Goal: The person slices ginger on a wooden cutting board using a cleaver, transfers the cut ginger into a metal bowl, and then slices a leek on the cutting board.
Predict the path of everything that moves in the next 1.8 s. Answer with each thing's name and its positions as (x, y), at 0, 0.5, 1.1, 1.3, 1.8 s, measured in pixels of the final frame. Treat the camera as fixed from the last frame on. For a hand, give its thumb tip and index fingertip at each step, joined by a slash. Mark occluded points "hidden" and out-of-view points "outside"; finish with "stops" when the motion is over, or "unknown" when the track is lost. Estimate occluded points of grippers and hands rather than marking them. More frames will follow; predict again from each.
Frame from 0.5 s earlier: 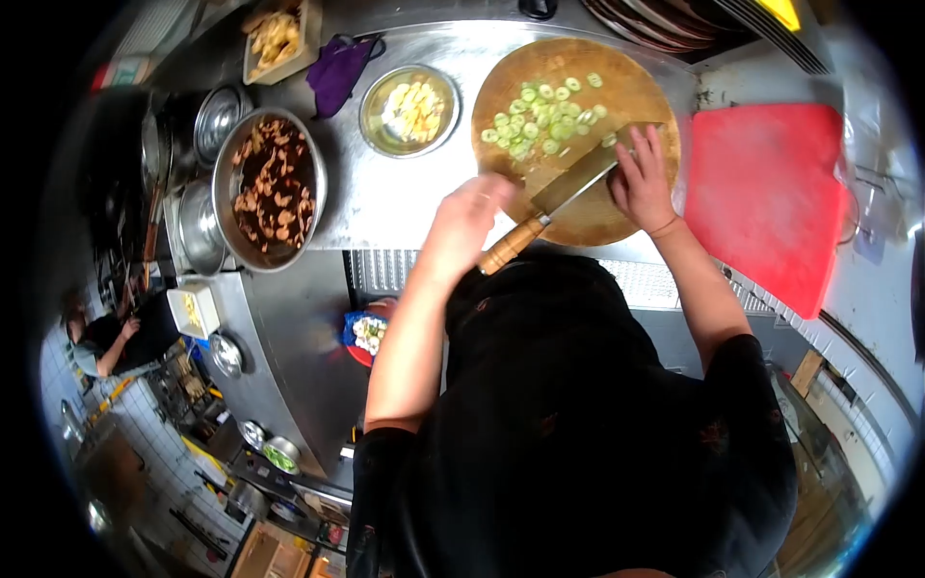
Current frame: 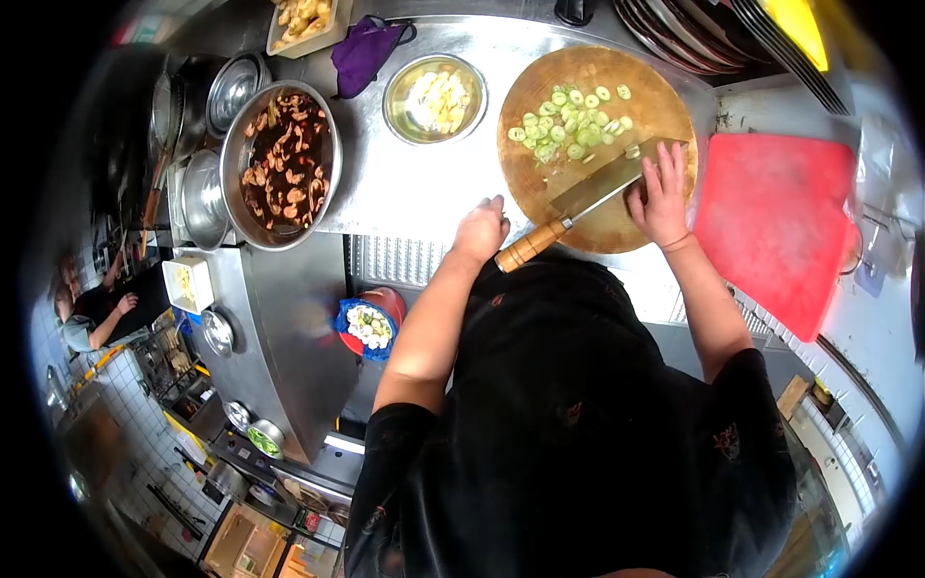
cleaver with wooden handle: (585, 198) (585, 198) (592, 151) (592, 145) (616, 157)
uncut white leek stalk: hidden hidden (658, 185) (644, 166) (633, 165)
pile of leek slices: (569, 123) (569, 123) (573, 119) (576, 118) (600, 124)
left hand: (505, 222)/(499, 207) (541, 184)/(533, 169) (551, 193)/(544, 189) (550, 200)/(553, 182) (540, 226)/(599, 176)
right hand: (641, 183)/(642, 156) (642, 187)/(640, 158) (663, 209)/(671, 181) (654, 192)/(654, 171) (647, 178)/(632, 157)

